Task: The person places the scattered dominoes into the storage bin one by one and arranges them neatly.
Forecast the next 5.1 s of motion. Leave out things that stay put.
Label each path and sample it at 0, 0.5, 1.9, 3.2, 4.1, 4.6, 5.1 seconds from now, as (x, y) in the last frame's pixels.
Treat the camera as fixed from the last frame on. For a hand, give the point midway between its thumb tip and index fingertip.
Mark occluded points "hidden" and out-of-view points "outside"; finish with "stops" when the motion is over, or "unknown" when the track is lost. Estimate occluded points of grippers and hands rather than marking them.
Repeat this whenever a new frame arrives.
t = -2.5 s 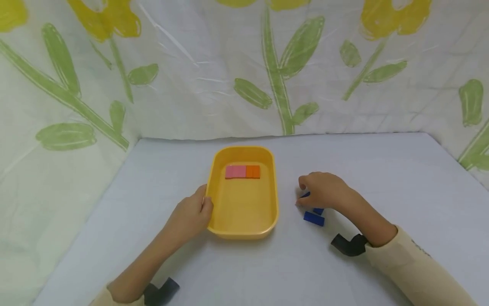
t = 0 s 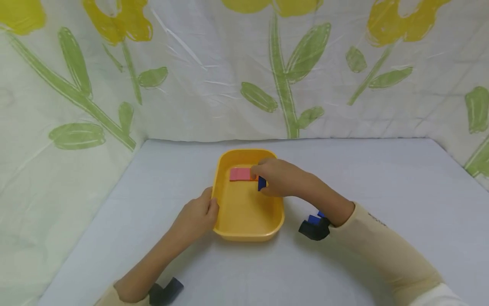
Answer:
blue domino: (262, 184) (245, 195) (232, 188) stops
blue domino: (322, 213) (322, 213) (322, 213) hidden (324, 209) (323, 209) (316, 200)
right hand: (254, 188) (239, 196) (236, 209) (288, 199) (319, 216) (318, 215) (309, 203)

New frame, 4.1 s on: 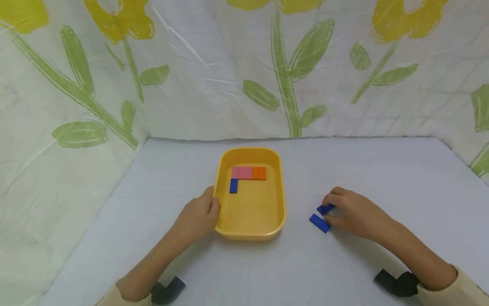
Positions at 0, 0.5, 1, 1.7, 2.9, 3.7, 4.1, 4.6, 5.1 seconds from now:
blue domino: (326, 208) (326, 209) (318, 199) (263, 201) (248, 218) (244, 207) (242, 198) (240, 187) (240, 186)
right hand: (321, 215) (321, 214) (311, 202) (256, 204) (246, 222) (250, 220) (252, 211) (248, 203) (249, 200)

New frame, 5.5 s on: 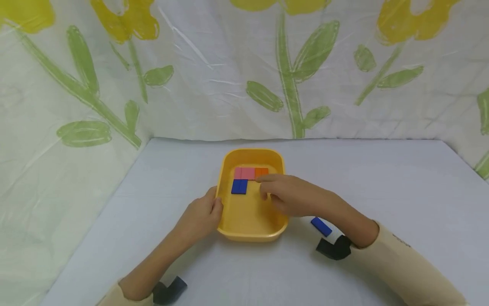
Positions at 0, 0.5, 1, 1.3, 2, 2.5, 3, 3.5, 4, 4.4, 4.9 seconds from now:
blue domino: (322, 227) (322, 227) (321, 227) (322, 227) (316, 224) (306, 203) (267, 203) (253, 206) (251, 205) (249, 200) (249, 194)
right hand: (267, 199) (308, 223) (323, 241) (321, 238) (311, 230) (302, 212) (262, 210) (248, 213) (245, 213) (255, 227) (255, 221)

